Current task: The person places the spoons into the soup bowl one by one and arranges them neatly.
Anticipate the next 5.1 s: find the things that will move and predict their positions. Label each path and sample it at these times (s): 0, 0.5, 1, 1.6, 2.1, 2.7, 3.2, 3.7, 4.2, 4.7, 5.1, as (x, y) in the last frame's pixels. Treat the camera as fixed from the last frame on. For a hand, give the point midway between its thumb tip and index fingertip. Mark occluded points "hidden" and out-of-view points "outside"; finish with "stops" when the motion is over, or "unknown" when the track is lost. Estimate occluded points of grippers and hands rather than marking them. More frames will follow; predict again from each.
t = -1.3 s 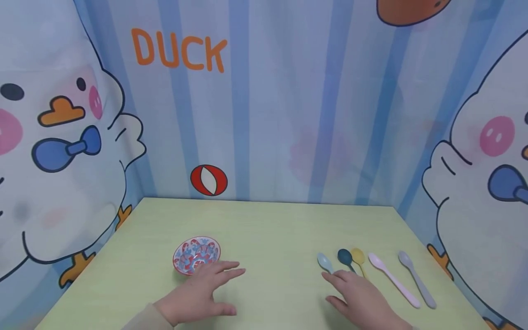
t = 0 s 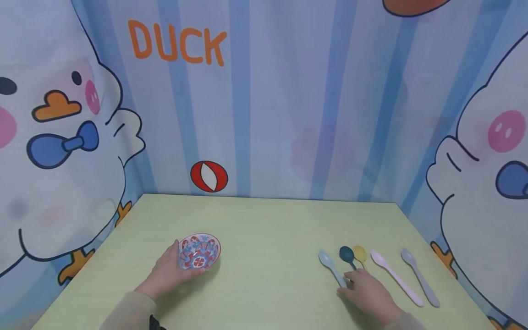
red and blue patterned bowl: (199, 252) (205, 254) (219, 257) (240, 261) (256, 264) (269, 267) (272, 267) hidden hidden hidden (279, 269)
light blue spoon: (335, 271) (335, 272) (334, 273) (332, 276) (327, 269) (325, 256) (324, 249) (322, 240) (321, 234) (317, 236) (306, 237)
left hand: (196, 248) (203, 250) (216, 252) (236, 254) (249, 257) (262, 259) (264, 259) unknown
right hand: (335, 276) (335, 276) (334, 278) (328, 277) (324, 269) (323, 253) (324, 243) (324, 234) (325, 225) (323, 219) (313, 216)

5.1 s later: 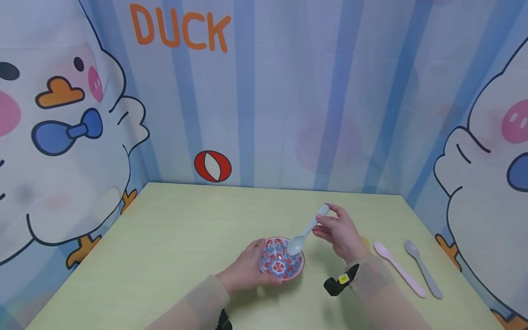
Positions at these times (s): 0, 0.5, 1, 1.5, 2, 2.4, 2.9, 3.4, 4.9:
light blue spoon: (309, 228) (296, 234) (285, 240) (279, 242) (280, 245) stops
right hand: (316, 207) (301, 209) (286, 212) (277, 213) (277, 216) (278, 218) (280, 215) (298, 217) (355, 244)

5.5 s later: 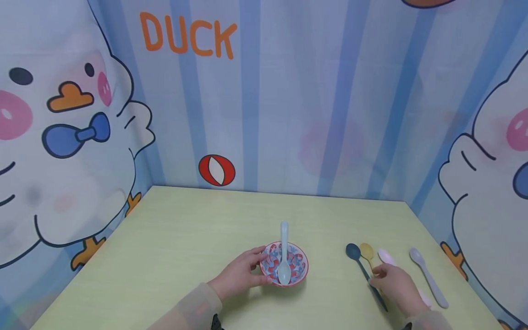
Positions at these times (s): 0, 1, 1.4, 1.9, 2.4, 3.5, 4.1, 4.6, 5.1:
dark teal spoon: (365, 273) (362, 275) (358, 273) (357, 273) (358, 271) (358, 268) (359, 264) (360, 263) (362, 261)
right hand: (362, 268) (361, 279) (362, 280) (364, 283) (364, 281) (361, 271) (365, 263) (366, 260) (371, 254)

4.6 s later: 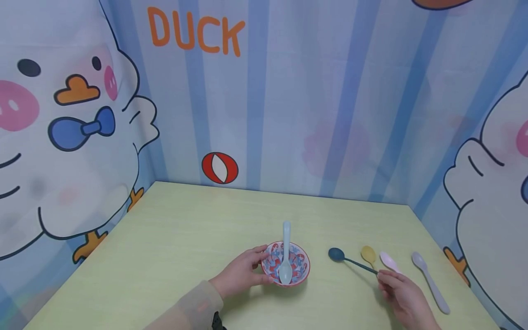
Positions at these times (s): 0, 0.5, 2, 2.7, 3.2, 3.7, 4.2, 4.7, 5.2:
dark teal spoon: (362, 266) (364, 263) (366, 264) (367, 264) (363, 248) (349, 235) (332, 231) (320, 238) (311, 244)
right hand: (368, 263) (373, 256) (379, 253) (380, 251) (376, 236) (363, 223) (347, 217) (333, 220) (323, 221)

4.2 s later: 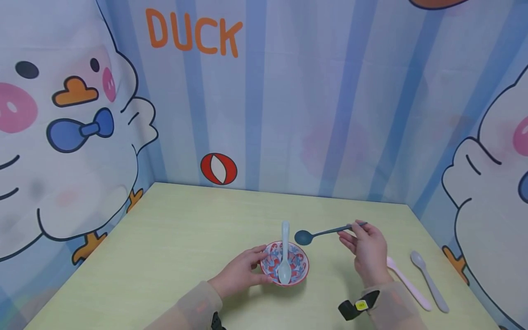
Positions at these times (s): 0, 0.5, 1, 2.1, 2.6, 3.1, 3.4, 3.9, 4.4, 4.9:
dark teal spoon: (331, 231) (318, 237) (310, 244) (297, 250) (290, 250) stops
right hand: (345, 217) (332, 220) (322, 221) (303, 219) (294, 220) (290, 222) (290, 223) (296, 224) (311, 229) (331, 238)

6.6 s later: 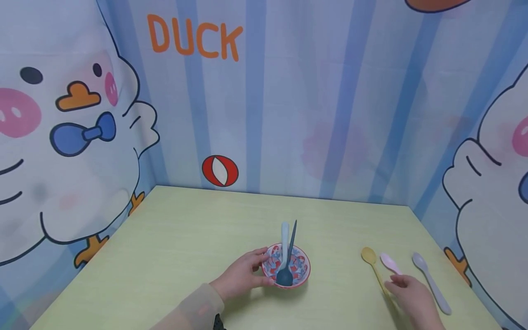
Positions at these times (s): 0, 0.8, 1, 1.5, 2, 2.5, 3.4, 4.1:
right hand: (377, 271) (375, 284) (375, 284) (376, 285) (376, 287) (373, 287) (375, 287) (382, 273)

